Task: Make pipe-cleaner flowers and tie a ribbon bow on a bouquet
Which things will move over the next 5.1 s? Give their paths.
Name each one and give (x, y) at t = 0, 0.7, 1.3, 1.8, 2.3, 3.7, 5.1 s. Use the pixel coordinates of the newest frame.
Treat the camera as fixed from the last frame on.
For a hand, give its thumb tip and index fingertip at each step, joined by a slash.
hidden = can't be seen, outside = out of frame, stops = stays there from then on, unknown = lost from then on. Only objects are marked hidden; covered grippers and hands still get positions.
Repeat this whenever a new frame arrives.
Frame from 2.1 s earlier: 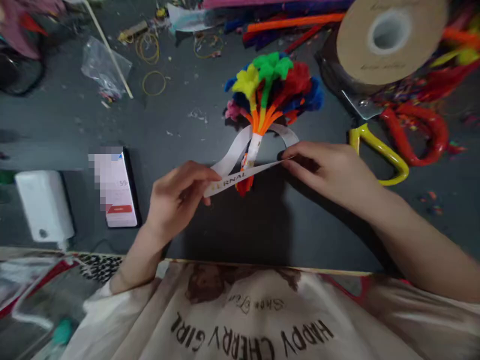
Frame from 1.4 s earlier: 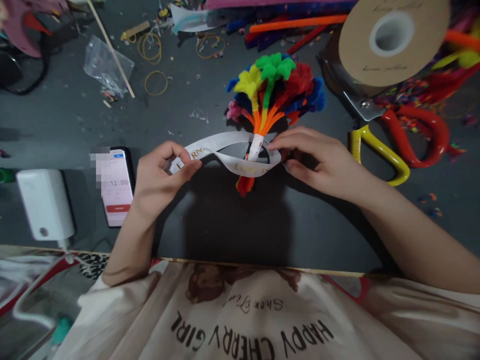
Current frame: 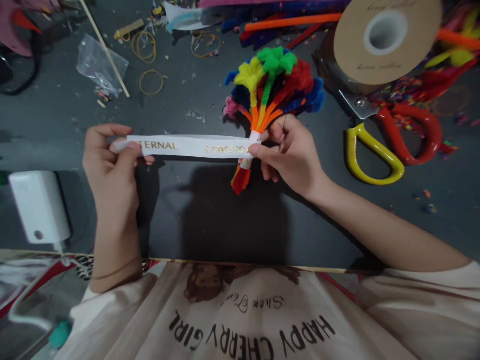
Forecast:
multicolored pipe-cleaner flower bouquet: (267, 102) (265, 102) (269, 90) (260, 95) (257, 93) (254, 93) (253, 92)
white ribbon with gold lettering: (192, 147) (183, 142) (190, 146) (185, 148) (202, 139) (273, 127) (247, 156)
left hand: (143, 146)/(130, 130) (115, 142)/(91, 116) (129, 145)/(103, 122) (115, 151)/(103, 130) (167, 122)/(175, 88) (242, 136)/(235, 158) (254, 156)/(247, 157)
right hand: (245, 147)/(264, 136) (243, 142)/(259, 130) (246, 143)/(254, 130) (244, 159)/(235, 138) (246, 159)/(233, 136) (285, 144)/(295, 128) (273, 151)/(245, 145)

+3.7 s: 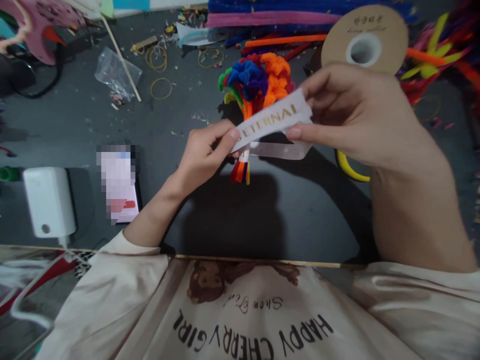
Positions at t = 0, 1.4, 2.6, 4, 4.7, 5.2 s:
white ribbon with gold lettering: (270, 125) (247, 153) (238, 134) (245, 140) (239, 141) (239, 134)
left hand: (243, 133)/(236, 155) (253, 152)/(247, 154) (244, 127)/(252, 131) (245, 140)/(252, 132) (219, 123)/(243, 134) (216, 122)/(232, 134)
right hand: (279, 137)/(288, 125) (270, 148)/(245, 143) (262, 163)/(257, 169) (257, 132)/(261, 146) (251, 146)/(255, 145) (266, 131)/(276, 136)

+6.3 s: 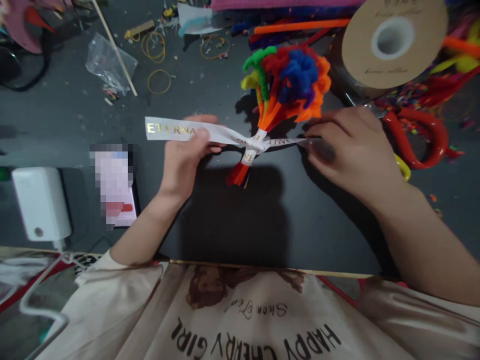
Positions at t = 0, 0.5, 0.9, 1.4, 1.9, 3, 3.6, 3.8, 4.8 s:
multicolored pipe-cleaner flower bouquet: (279, 97) (253, 106) (246, 112) (258, 101) (266, 94) (256, 98) (276, 109) (277, 111) (273, 110)
white ribbon with gold lettering: (249, 143) (248, 154) (252, 154) (257, 156) (261, 152) (260, 158) (264, 162) (264, 162) (257, 155)
left hand: (215, 138)/(215, 127) (252, 154)/(249, 162) (250, 159)/(243, 171) (246, 163)/(238, 177) (244, 151)/(234, 169) (257, 161)/(247, 170) (259, 166)/(245, 173) (260, 168)/(249, 178) (237, 162)/(231, 182)
right hand: (304, 148)/(301, 140) (267, 148)/(256, 150) (279, 144)/(269, 147) (290, 137)/(283, 141) (292, 142)/(284, 143) (260, 132)/(272, 154) (277, 150)/(277, 179) (274, 156)/(284, 175) (297, 145)/(296, 157)

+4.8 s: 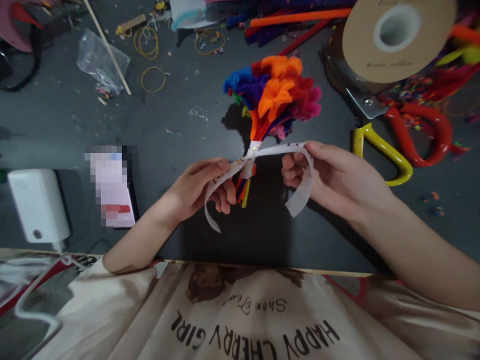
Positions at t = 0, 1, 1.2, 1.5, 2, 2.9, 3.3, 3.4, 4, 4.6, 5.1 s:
multicolored pipe-cleaner flower bouquet: (269, 108) (266, 113) (257, 107) (232, 106) (247, 95) (243, 97) (243, 95) (243, 93) (246, 92) (242, 94) (244, 100)
white ribbon with gold lettering: (253, 155) (261, 154) (252, 149) (250, 145) (253, 143) (252, 140) (251, 141) (251, 139) (256, 138) (244, 142) (250, 148)
left hand: (233, 162)/(228, 183) (250, 153)/(245, 159) (247, 149)/(244, 142) (233, 136)/(244, 141) (241, 132)/(233, 120) (236, 129)/(226, 128) (234, 135)/(239, 142) (241, 140)/(239, 140) (250, 142)/(244, 138) (237, 132)/(245, 137) (254, 140)/(242, 135)
right hand: (294, 144)/(293, 156) (276, 136)/(271, 140) (259, 127)/(255, 134) (258, 122)/(253, 126) (263, 135)/(272, 132) (276, 130)/(261, 136) (262, 147)/(268, 141) (263, 145)/(268, 140) (272, 146)/(273, 137) (263, 150)/(262, 154) (258, 156)/(255, 156)

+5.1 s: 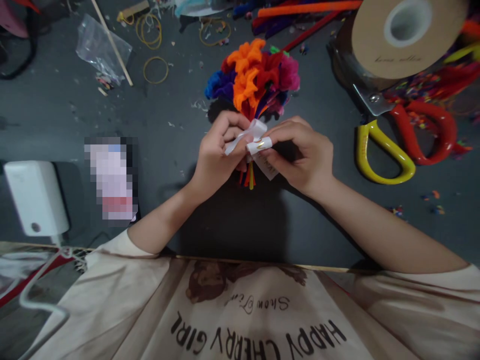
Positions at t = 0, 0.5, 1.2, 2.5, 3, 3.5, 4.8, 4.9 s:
multicolored pipe-cleaner flower bouquet: (251, 92) (259, 94) (255, 95) (262, 99) (255, 95) (256, 89) (273, 97) (273, 97)
left hand: (259, 134)/(246, 130) (270, 153)/(265, 139) (259, 139)/(263, 141) (251, 134)/(273, 153) (239, 121)/(266, 134) (257, 147)/(264, 128) (252, 148)/(247, 151) (251, 150)/(246, 155)
right hand: (262, 151)/(260, 150) (265, 148)/(258, 146) (278, 129)/(265, 135) (278, 141)/(269, 140) (260, 159)/(254, 164) (268, 150)/(258, 142) (252, 157)/(260, 155) (254, 156)/(261, 156)

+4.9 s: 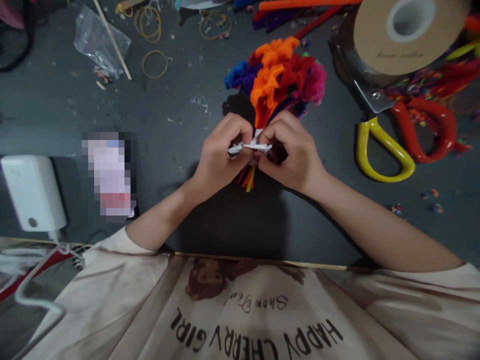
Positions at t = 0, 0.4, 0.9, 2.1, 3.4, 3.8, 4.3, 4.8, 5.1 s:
multicolored pipe-cleaner flower bouquet: (272, 92) (281, 87) (271, 90) (287, 77) (284, 75) (285, 72) (255, 91) (248, 102) (248, 104)
white ribbon with gold lettering: (250, 147) (260, 147) (255, 146) (268, 135) (260, 133) (261, 133) (269, 138) (274, 140) (276, 141)
left hand: (250, 146)/(245, 151) (253, 155)/(253, 157) (257, 142)/(237, 157) (253, 154)/(261, 161) (234, 126)/(237, 143) (253, 139)/(242, 152) (255, 156)/(248, 163) (254, 164)/(247, 169) (255, 167)/(249, 174)
right hand: (253, 152)/(260, 152) (263, 146)/(272, 153) (260, 147)/(258, 153) (272, 125)/(280, 136) (273, 121)/(278, 127) (270, 122)/(280, 126) (276, 119)/(295, 129) (281, 112)/(302, 123) (283, 112)/(302, 121)

